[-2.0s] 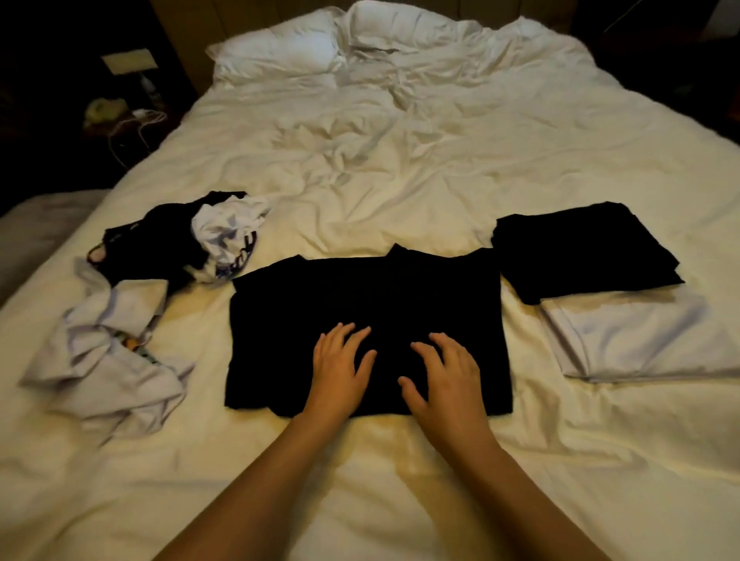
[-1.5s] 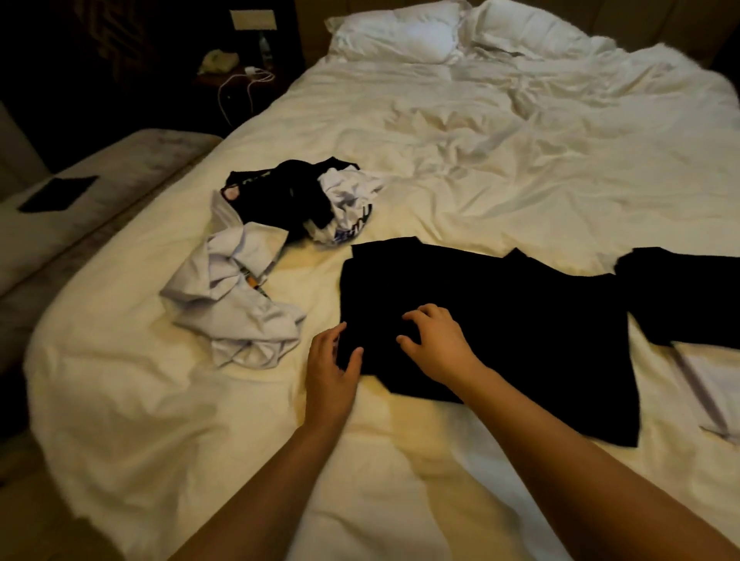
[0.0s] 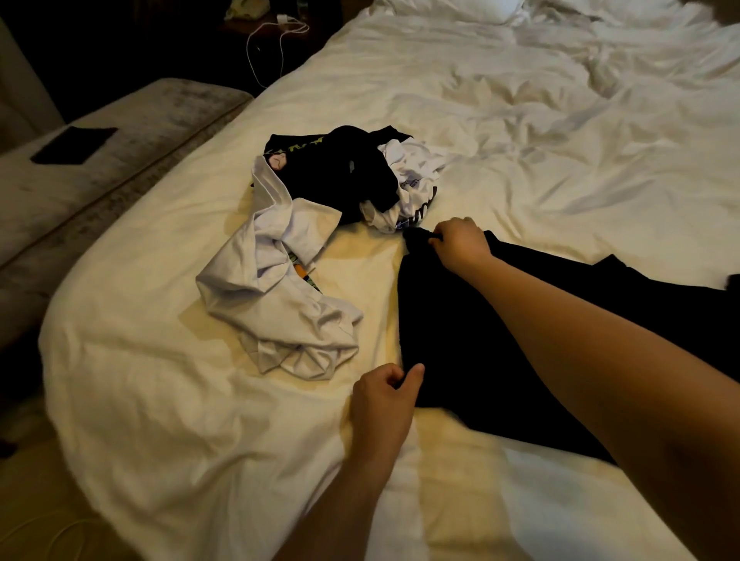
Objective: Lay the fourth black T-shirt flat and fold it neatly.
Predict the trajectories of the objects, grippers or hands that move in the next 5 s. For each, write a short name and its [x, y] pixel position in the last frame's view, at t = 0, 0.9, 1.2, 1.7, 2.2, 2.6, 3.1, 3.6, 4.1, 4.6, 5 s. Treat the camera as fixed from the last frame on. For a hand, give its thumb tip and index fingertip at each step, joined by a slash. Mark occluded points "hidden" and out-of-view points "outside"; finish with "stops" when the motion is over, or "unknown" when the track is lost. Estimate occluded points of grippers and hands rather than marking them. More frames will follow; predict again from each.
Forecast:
plain black T-shirt: [563, 341] [561, 343] [554, 345] [560, 351] [557, 346] [605, 419] [578, 398] [559, 375] [581, 379] [562, 379] [562, 379]
left hand: [418, 365]/[401, 397] [388, 360]/[375, 377] [379, 353]/[374, 359] [443, 410]/[441, 383] [415, 399]/[432, 380] [440, 420]/[433, 422] [463, 327]/[452, 347] [460, 290]/[451, 303] [578, 335]/[563, 324] [504, 341]/[473, 297] [471, 336]/[437, 293]
right hand: [435, 235]/[441, 236] [434, 226]/[437, 228] [475, 254]/[483, 238] [571, 454]/[588, 424] [676, 487]/[678, 449] outside outside [692, 360]/[692, 360] [583, 354]/[592, 323] [619, 382]/[637, 345] [698, 403]/[715, 367]

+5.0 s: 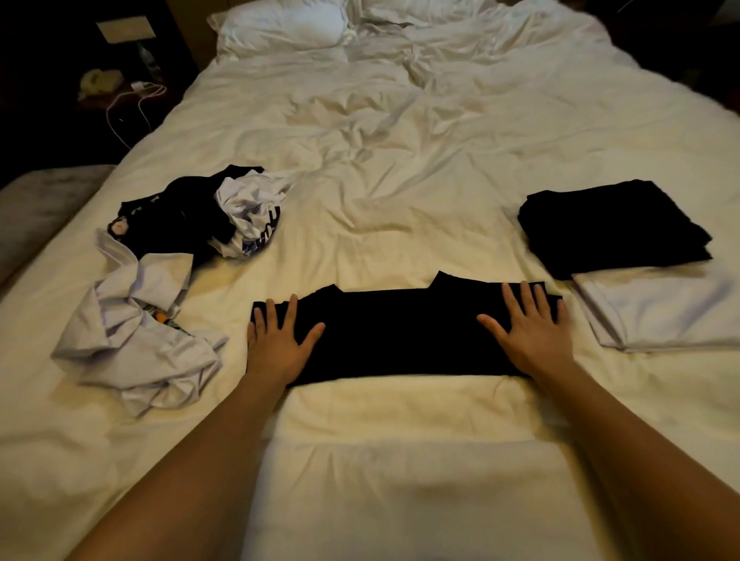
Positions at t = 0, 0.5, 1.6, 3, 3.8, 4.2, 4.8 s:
plain black T-shirt: [405, 332] [405, 332] [413, 339] [357, 331] [359, 334] [401, 313] [573, 249]
left hand: [320, 323]/[292, 296] [388, 334]/[368, 298] [565, 314]/[562, 318] [290, 317]/[279, 316] [319, 327]/[305, 332] [354, 313]/[360, 314] [540, 240]/[533, 233]
right hand: [487, 314]/[508, 282] [519, 325]/[554, 300] [556, 338]/[571, 342] [271, 375]/[292, 357] [396, 314]/[407, 328] [452, 292]/[452, 288] [669, 230]/[658, 227]

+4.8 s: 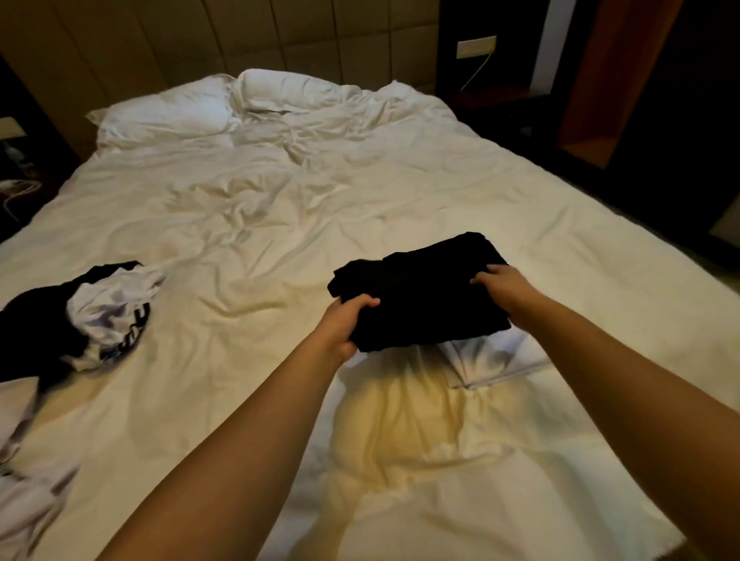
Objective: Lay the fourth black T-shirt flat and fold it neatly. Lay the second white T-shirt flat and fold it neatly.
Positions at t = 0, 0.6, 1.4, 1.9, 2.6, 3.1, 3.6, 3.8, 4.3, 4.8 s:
plain black T-shirt: [424, 301] [457, 269] [443, 270] stops
white T-shirt with green cactus lettering: [25, 474] [25, 474] [25, 474] [25, 474] [25, 474] [25, 474] [9, 461] [12, 464] [87, 466] [226, 433]
left hand: [379, 305]/[378, 297] [427, 263]/[412, 257] [449, 271]/[426, 250] [382, 267]/[366, 243] [172, 340]/[150, 308] outside outside outside [69, 515]/[77, 511] [258, 452]/[246, 457]
right hand: [474, 280]/[470, 277] [499, 238]/[503, 230] [459, 262]/[462, 243] [424, 262]/[427, 236] [190, 334]/[197, 288] [0, 466]/[14, 408] outside/[28, 472] [1, 520]/[27, 520] [129, 466]/[134, 489] [299, 398]/[294, 404]

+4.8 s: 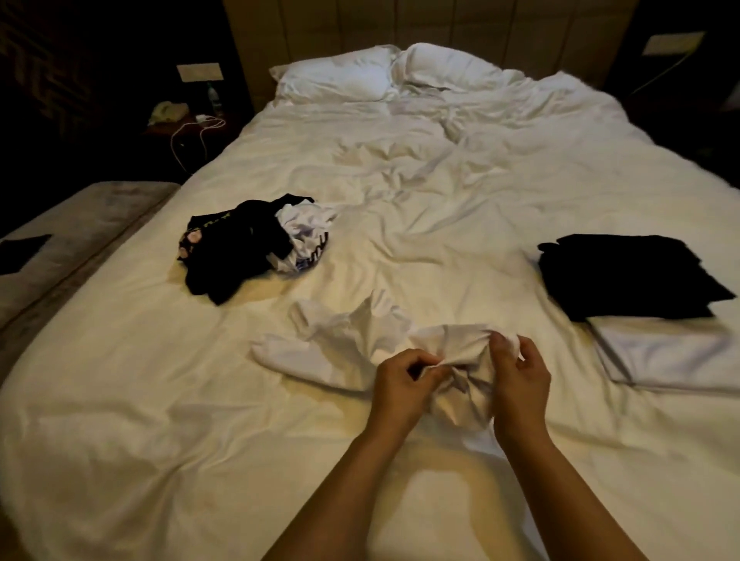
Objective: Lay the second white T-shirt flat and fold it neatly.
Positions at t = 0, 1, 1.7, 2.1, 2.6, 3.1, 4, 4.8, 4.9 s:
white T-shirt with green cactus lettering: [387, 353] [426, 350] [384, 362] [370, 373] [401, 356] [409, 328] [380, 364] [372, 375] [372, 379]
left hand: [447, 370]/[445, 368] [389, 288]/[389, 285] [349, 321]/[350, 333] [314, 317]/[318, 315] [355, 252]/[359, 262] [390, 195]/[391, 209] [374, 233]/[377, 245] [378, 411]/[366, 400] [356, 433]/[356, 420]
right hand: [499, 335]/[493, 339] [492, 280]/[487, 289] [426, 331]/[442, 306] [399, 324]/[403, 321] [414, 270]/[418, 282] [453, 208]/[458, 232] [407, 328]/[406, 325] [381, 338]/[386, 321] [375, 384]/[379, 365]

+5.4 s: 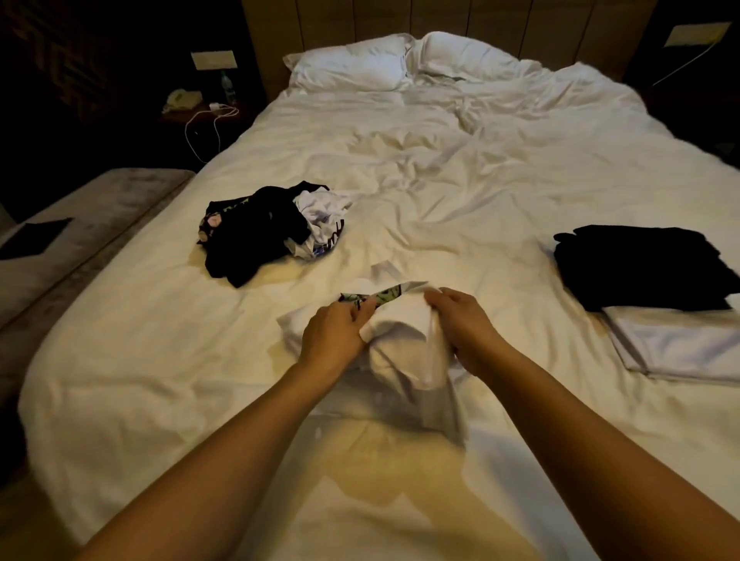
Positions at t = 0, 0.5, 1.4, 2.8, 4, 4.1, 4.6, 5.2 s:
white T-shirt with green cactus lettering: [387, 347] [393, 361] [526, 299] [512, 232] [493, 270] [492, 267] [554, 174] [646, 313]
left hand: [373, 297]/[355, 329] [382, 266]/[385, 276] outside outside [370, 86]/[355, 94] [365, 74]/[356, 92] outside outside
right hand: [427, 289]/[416, 296] [390, 337]/[396, 353] [491, 83]/[459, 126] outside/[645, 7] [638, 60]/[639, 78] [626, 72]/[621, 77] outside outside

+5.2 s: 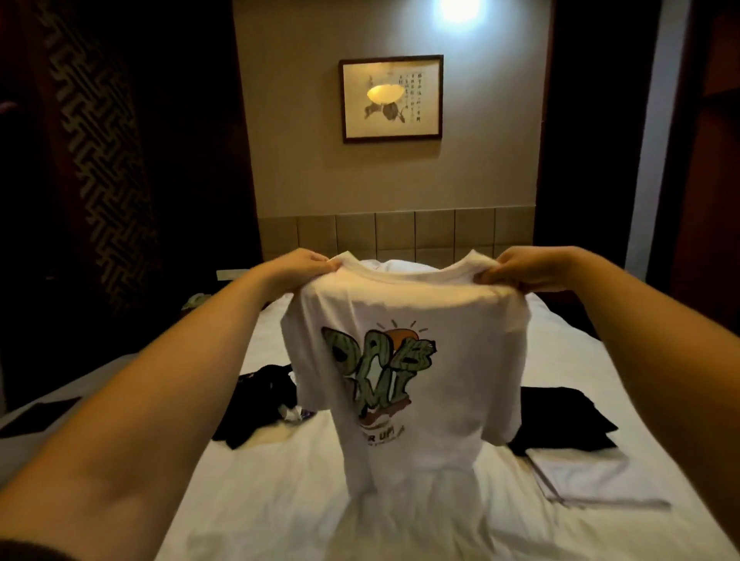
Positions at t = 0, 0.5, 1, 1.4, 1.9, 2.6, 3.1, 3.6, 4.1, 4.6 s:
white T-shirt with green cactus lettering: [405, 387] [405, 491] [385, 528] [385, 536] [387, 531] [400, 529] [411, 526] [425, 503] [422, 524] [427, 520]
left hand: [341, 263]/[337, 281] [343, 347]/[324, 361] [342, 409]/[325, 426] [343, 425]/[330, 438] [342, 434]/[332, 444] [445, 471]/[439, 470] [469, 495]/[483, 479] [511, 456]/[509, 458] [464, 441]/[457, 443] [469, 430]/[478, 434]
right hand: [472, 281]/[478, 291] [459, 345]/[478, 341] [452, 413]/[460, 424] [441, 424]/[449, 435] [441, 441]/[449, 442] [483, 469]/[499, 459] [510, 454]/[512, 465] [526, 439]/[527, 435] [523, 457]/[518, 464] [522, 452]/[522, 465]

